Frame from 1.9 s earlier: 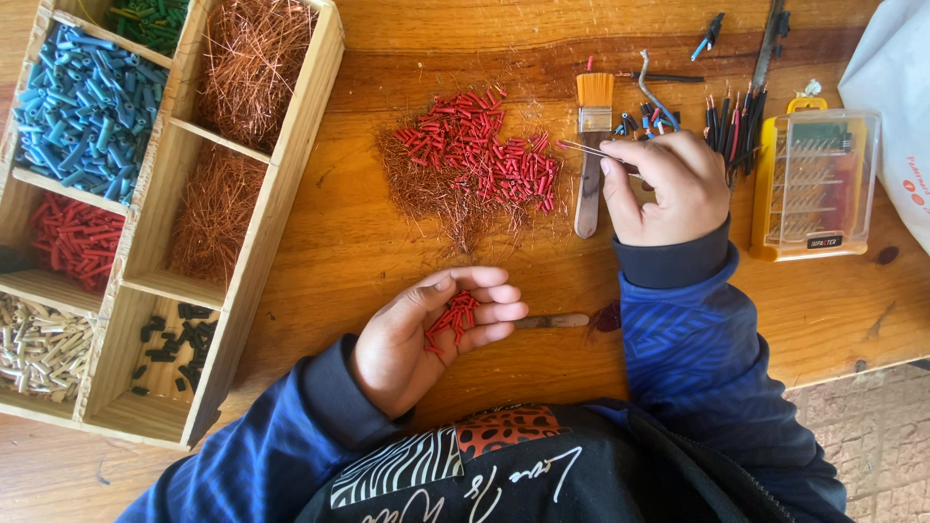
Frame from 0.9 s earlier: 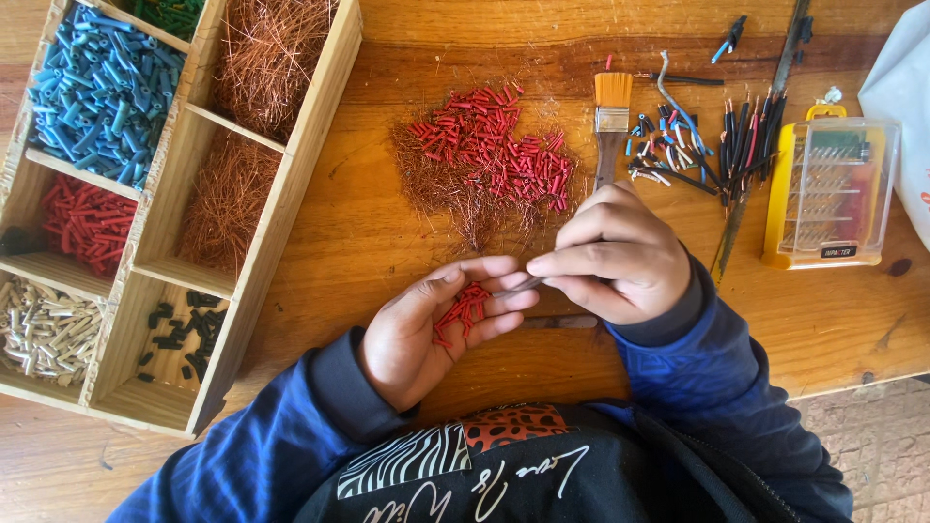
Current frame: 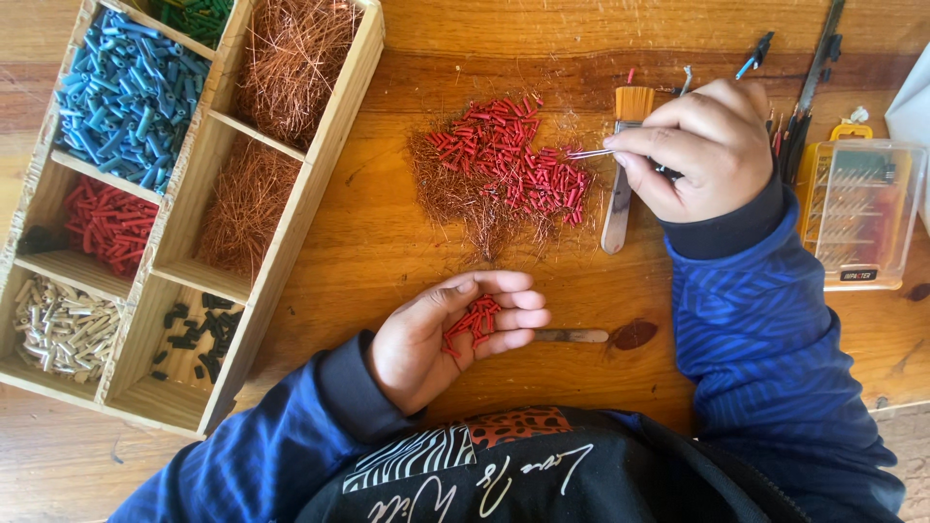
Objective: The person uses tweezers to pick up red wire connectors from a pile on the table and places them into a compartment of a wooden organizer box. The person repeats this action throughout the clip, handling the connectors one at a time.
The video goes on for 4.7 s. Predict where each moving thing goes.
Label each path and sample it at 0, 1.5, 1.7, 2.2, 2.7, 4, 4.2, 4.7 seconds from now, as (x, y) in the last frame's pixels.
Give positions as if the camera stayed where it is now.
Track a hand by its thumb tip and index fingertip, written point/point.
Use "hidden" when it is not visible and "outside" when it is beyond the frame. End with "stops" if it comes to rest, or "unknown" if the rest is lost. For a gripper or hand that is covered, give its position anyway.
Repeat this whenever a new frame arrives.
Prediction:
metal tweezers: (610, 151) (629, 183) (627, 233) (620, 151) (612, 151) (615, 158) (622, 152) (650, 185)
handful of red wire connectors: (474, 321) (464, 309) (463, 310) (463, 311) (463, 311) (460, 309) (458, 308) (439, 287)
left hand: (471, 285)/(526, 283) (455, 278)/(509, 263) (454, 280)/(510, 262) (456, 277)/(509, 262) (455, 278)/(508, 262) (453, 275)/(507, 260) (449, 273)/(503, 258) (422, 252)/(478, 228)
right hand: (616, 132)/(611, 141) (627, 175)/(618, 167) (641, 224)/(626, 214) (636, 148)/(630, 138) (624, 144)/(615, 138) (629, 148)/(618, 149) (640, 144)/(630, 133) (653, 189)/(649, 179)

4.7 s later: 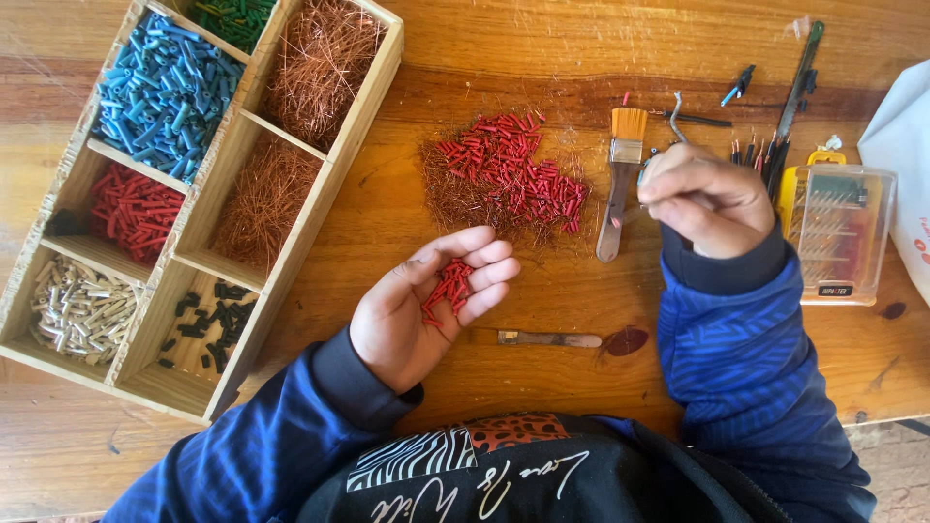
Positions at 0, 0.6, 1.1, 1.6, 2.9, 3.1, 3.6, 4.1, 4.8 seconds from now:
metal tweezers: (648, 200) (565, 256) (655, 173) (684, 196) (641, 221) (636, 219) (639, 254) (645, 214) (626, 221)
handful of red wire connectors: (449, 289) (454, 294) (423, 293) (425, 289) (443, 295) (444, 296) (461, 297) (464, 295) (461, 303)
left hand: (435, 255)/(487, 235) (450, 261)/(495, 234) (415, 250)/(454, 235) (421, 256)/(453, 227) (427, 259)/(479, 238) (428, 259)/(480, 236) (450, 260)/(508, 237) (459, 258)/(511, 238) (459, 269)/(510, 249)
right hand: (651, 204)/(648, 194) (560, 257)/(542, 243) (657, 199)/(648, 187) (693, 178)/(690, 171) (618, 200)/(634, 210) (611, 204)/(624, 211) (637, 266)/(633, 256) (632, 216)/(638, 199) (620, 220)/(607, 208)

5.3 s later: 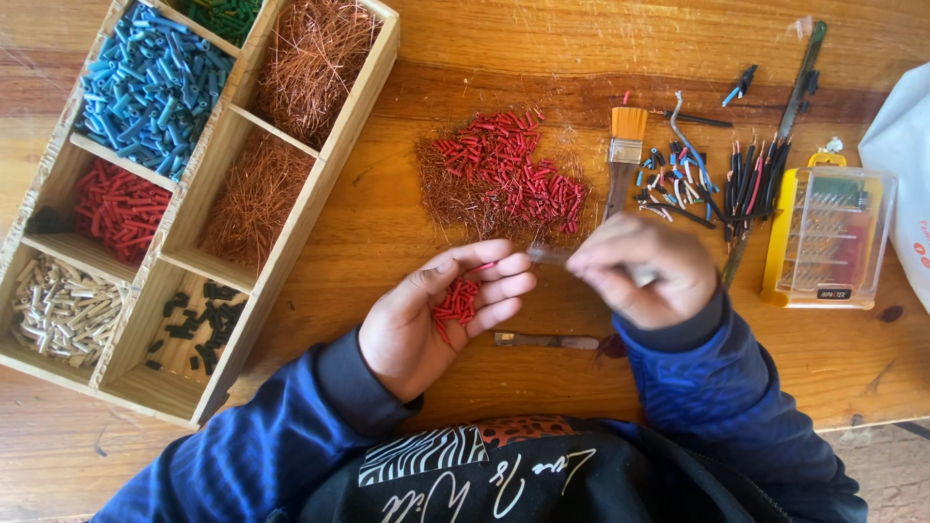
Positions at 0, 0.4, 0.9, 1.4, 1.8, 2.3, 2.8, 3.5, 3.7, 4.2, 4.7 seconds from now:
metal tweezers: (581, 261) (606, 202) (620, 205) (571, 276) (626, 204) (611, 202) (605, 186) (632, 197) (548, 280) (602, 174) (628, 199)
left hand: (452, 264)/(507, 246) (445, 257)/(470, 299) (447, 265)/(490, 271) (459, 270)/(512, 259) (460, 272)/(511, 264) (459, 274)/(510, 266) (459, 274)/(509, 267) (457, 272)/(508, 265) (460, 267)/(512, 253) stops
right hand: (584, 269)/(576, 261) (592, 198)/(591, 189) (617, 201)/(613, 201) (573, 286)/(571, 274) (616, 202)/(617, 197) (603, 197)/(597, 197) (612, 175)/(599, 178) (629, 191)/(617, 184) (558, 278)/(551, 270) (606, 171)/(601, 166) (642, 200)/(625, 201)

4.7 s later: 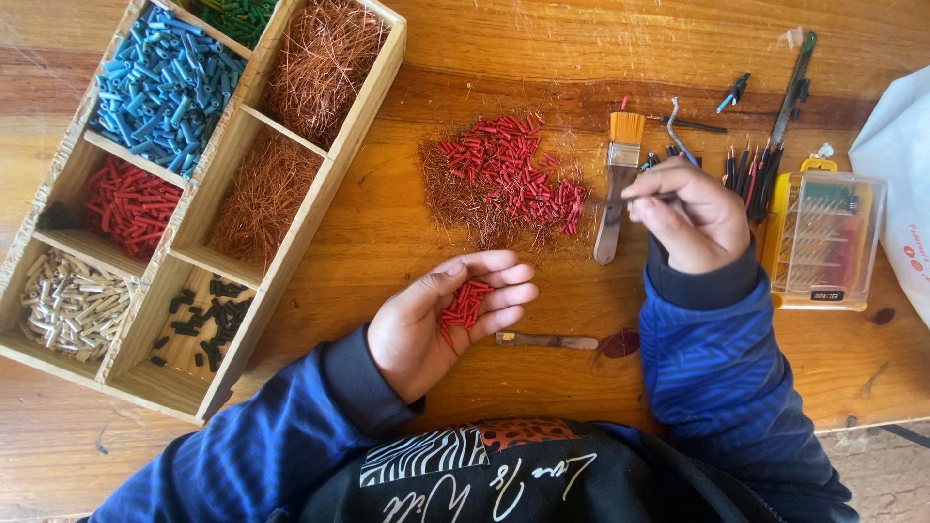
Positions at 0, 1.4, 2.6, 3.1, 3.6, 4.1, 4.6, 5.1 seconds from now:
metal tweezers: (628, 200) (578, 258) (623, 206) (610, 217) (612, 210) (613, 210) (616, 210) (645, 194)
handful of red wire connectors: (464, 307) (441, 303) (31, 181) (122, 209) stops
left hand: (463, 267)/(512, 255) (426, 276)/(470, 251) outside outside outside outside/(116, 239) (30, 272)/(89, 250) (81, 283)/(74, 210)
right hand: (641, 202)/(625, 202) (602, 254)/(594, 249) (640, 206)/(636, 193) (627, 214)/(619, 203) (628, 206)/(624, 193) (621, 205)/(619, 192) (627, 204)/(623, 192) (638, 193)/(639, 174)

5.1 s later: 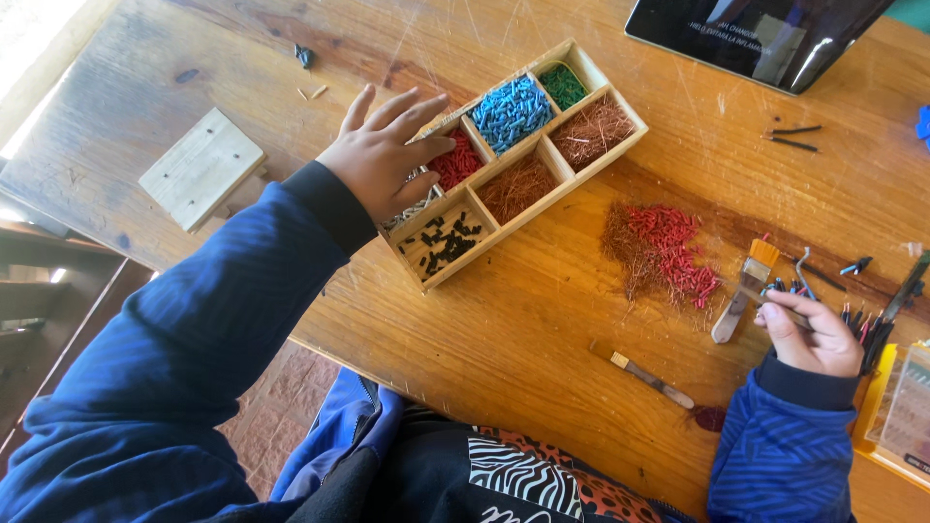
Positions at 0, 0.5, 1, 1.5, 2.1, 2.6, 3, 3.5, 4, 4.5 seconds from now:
metal tweezers: (776, 308) (771, 307) (776, 345) (785, 305) (795, 189) (758, 218) (745, 221) (761, 234) (719, 248) (764, 225)
left hand: (437, 178)/(450, 145) (459, 183)/(458, 139) (526, 271)/(562, 277) (597, 263)/(613, 239) (576, 245)/(596, 255) (600, 271)/(617, 289) (601, 265)/(616, 282) (594, 247)/(613, 261) (599, 221)/(645, 223) (601, 259)/(620, 221)
right hand: (771, 305)/(774, 292) (770, 303)/(772, 291) (763, 347)/(785, 351) (766, 319)/(778, 294) (779, 189)/(784, 177) (743, 214)/(749, 211) (732, 215)/(733, 215) (772, 243)/(771, 234) (700, 252)/(700, 242) (757, 221)/(760, 215)

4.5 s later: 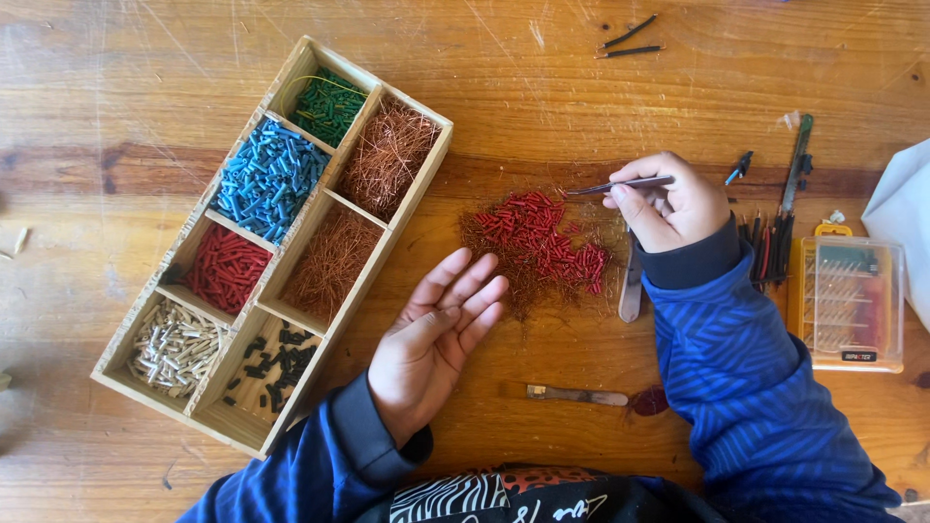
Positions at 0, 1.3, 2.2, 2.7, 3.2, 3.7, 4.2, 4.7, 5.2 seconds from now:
metal tweezers: (622, 185) (585, 247) (616, 202) (566, 278) (562, 283) (609, 200) (613, 197) (550, 292) (590, 201)
left hand: (459, 311)/(465, 250) (445, 293)/(490, 268) (450, 333)/(487, 295) (452, 304)/(500, 280) (455, 307)/(498, 284) (469, 314)/(492, 279) (453, 309)/(492, 280) (458, 303)/(507, 280) (459, 304)/(505, 282)
right hand: (613, 182)/(614, 174) (577, 254)/(572, 246) (619, 206)/(620, 197) (559, 277)/(555, 276) (546, 287)/(547, 278) (599, 197)/(604, 189) (602, 196)/(602, 193) (540, 301)/(538, 295) (580, 197)/(586, 196)

